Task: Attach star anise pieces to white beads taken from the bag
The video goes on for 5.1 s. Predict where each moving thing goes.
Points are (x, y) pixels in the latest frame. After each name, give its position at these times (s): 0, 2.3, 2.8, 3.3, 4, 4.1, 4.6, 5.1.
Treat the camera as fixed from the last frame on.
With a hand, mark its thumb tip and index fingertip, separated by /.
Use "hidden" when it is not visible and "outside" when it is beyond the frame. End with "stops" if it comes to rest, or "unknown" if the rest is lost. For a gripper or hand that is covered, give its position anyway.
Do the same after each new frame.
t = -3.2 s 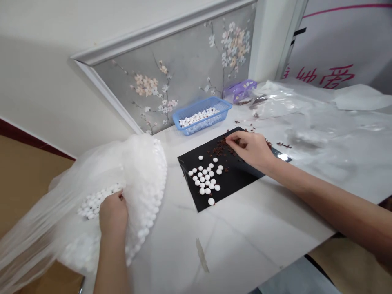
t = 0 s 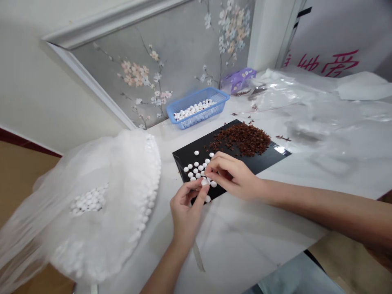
white bead: (205, 182) hidden hidden (196, 164) (211, 183) (212, 182) (209, 183) (207, 182)
brown star anise piece: (205, 176) hidden hidden (215, 143) (211, 175) (211, 176) (209, 179) (207, 178)
right hand: (210, 175)/(209, 177) (202, 168)/(201, 168) (203, 167)/(202, 167) (221, 143)/(218, 144) (216, 175)/(214, 176) (216, 175)/(214, 177) (214, 178)/(212, 181) (213, 184)/(209, 180)

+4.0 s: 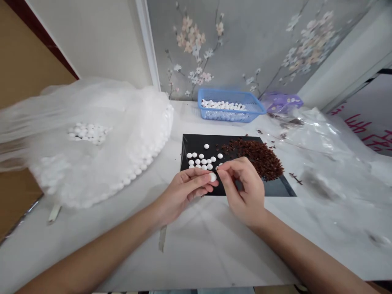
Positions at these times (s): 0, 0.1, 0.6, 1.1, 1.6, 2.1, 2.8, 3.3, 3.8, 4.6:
white bead: (212, 177) (213, 177) (210, 176) (209, 174) (206, 174) (199, 162) (191, 167) hidden hidden hidden
white bead: hidden hidden hidden hidden hidden hidden hidden hidden (93, 117) (203, 174)
brown star anise piece: hidden hidden hidden hidden hidden hidden (238, 155) (239, 146) (235, 146) (218, 157)
left hand: (212, 178)/(214, 179) (211, 177)/(214, 179) (210, 175)/(212, 179) (207, 172)/(209, 178) (203, 171)/(206, 174) (199, 160)/(198, 166) (193, 162)/(191, 151) (105, 146)/(106, 146) (99, 122)/(95, 112) (201, 173)/(204, 174)
right hand: (222, 172)/(220, 172) (222, 173)/(219, 173) (219, 174)/(215, 176) (212, 179)/(213, 173) (211, 177)/(208, 172) (235, 151)/(237, 147) (244, 157)/(240, 158) (243, 147)/(242, 148) (239, 150)/(237, 149) (226, 163)/(220, 159)

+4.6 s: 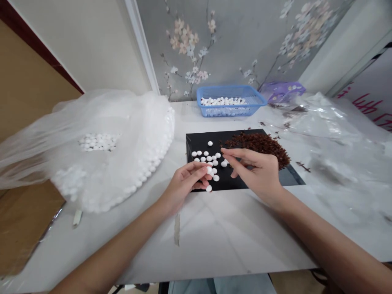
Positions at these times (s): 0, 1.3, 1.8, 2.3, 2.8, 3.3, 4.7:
white bead: (209, 170) (212, 174) (210, 172) (209, 173) (197, 169) (204, 171) hidden
brown star anise piece: (222, 152) (213, 169) (211, 170) hidden hidden hidden hidden
brown star anise piece: hidden hidden hidden hidden hidden (236, 151) (227, 152)
left hand: (208, 168)/(211, 169) (211, 172)/(215, 176) (209, 171)/(212, 176) (209, 171)/(211, 176) (200, 166)/(201, 165) (202, 176)/(207, 167) (209, 172)/(209, 169)
right hand: (230, 157)/(224, 154) (221, 173)/(216, 173) (216, 178)/(213, 173) (215, 177)/(212, 175) (247, 147)/(237, 145) (242, 151)/(238, 153) (233, 155)/(230, 158)

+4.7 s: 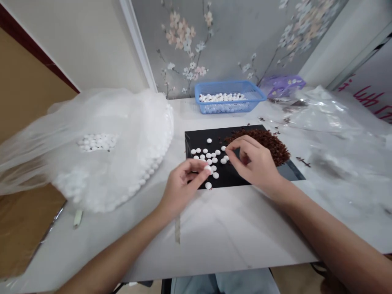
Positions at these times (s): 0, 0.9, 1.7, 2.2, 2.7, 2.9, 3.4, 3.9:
white bead: (208, 168) (210, 173) (209, 171) (208, 168) (200, 165) (201, 165) hidden hidden
brown star anise piece: (226, 149) (211, 169) (209, 169) (209, 165) hidden hidden hidden hidden
brown star anise piece: hidden hidden hidden hidden (245, 149) (244, 148) (243, 139) (243, 139)
left hand: (208, 169)/(208, 166) (210, 174)/(210, 173) (207, 172)/(207, 171) (207, 170)/(206, 169) (197, 165)/(201, 161) (197, 170)/(203, 164) (108, 147)/(109, 143) (115, 139)/(115, 136)
right hand: (232, 152)/(229, 155) (219, 170)/(214, 172) (212, 176)/(209, 170) (216, 171)/(212, 165) (249, 149)/(251, 152) (250, 150)/(247, 151) (247, 142)/(246, 144) (246, 141)/(245, 144)

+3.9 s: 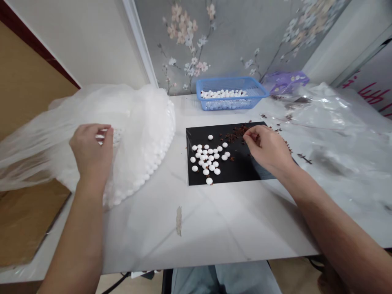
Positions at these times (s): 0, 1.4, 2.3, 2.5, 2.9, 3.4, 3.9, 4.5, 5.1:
white bead: hidden (211, 169) (210, 169) (209, 169) (208, 169) (198, 161) (201, 163) hidden hidden
white bead: (209, 180) (209, 180) (209, 180) (209, 180) (209, 180) (209, 180) (209, 182) (209, 191) (209, 191)
brown star anise piece: (244, 136) (213, 163) (211, 167) (209, 167) hidden hidden hidden hidden hidden
brown star anise piece: hidden hidden hidden hidden hidden hidden (250, 154) (232, 158) (222, 154)
left hand: (116, 134)/(116, 131) (212, 170)/(211, 172) (209, 168)/(209, 171) (208, 168)/(208, 172) (207, 169)/(207, 172) (199, 162)/(200, 160) (199, 169)/(203, 153) (125, 149)/(119, 145) (110, 146)/(108, 145)
right hand: (247, 138)/(246, 140) (220, 165)/(218, 166) (215, 174)/(212, 168) (213, 173)/(211, 169) (213, 175)/(209, 172) (253, 148)/(250, 148) (255, 153)/(254, 156) (238, 160)/(236, 163) (227, 159)/(224, 163)

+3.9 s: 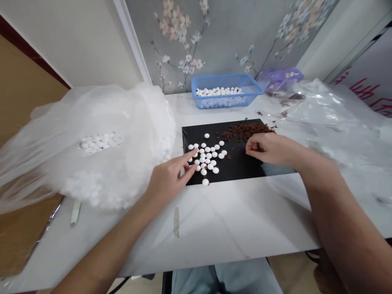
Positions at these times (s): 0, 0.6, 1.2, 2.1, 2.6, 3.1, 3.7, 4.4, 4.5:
white bead: hidden hidden hidden (193, 155) (207, 164) (207, 165) (207, 163) (208, 169) (208, 170)
white bead: (206, 182) (206, 191) stops
brown star anise piece: (247, 152) (228, 157) (218, 153) (225, 141) (211, 158) (208, 162) hidden hidden hidden
left hand: (196, 169)/(199, 153) (118, 150)/(113, 147) (103, 148)/(101, 147) (193, 157)/(193, 152) (206, 165)/(206, 164) (204, 163)/(205, 166) (203, 162)/(204, 163) (204, 174)/(207, 165) (204, 175)/(208, 164)
right hand: (251, 151)/(251, 154) (234, 159)/(232, 162) (223, 158)/(221, 162) (228, 147)/(227, 148) (217, 160)/(214, 163) (214, 167)/(210, 165) (211, 168)/(206, 163) (242, 137)/(240, 139) (243, 138)/(239, 139)

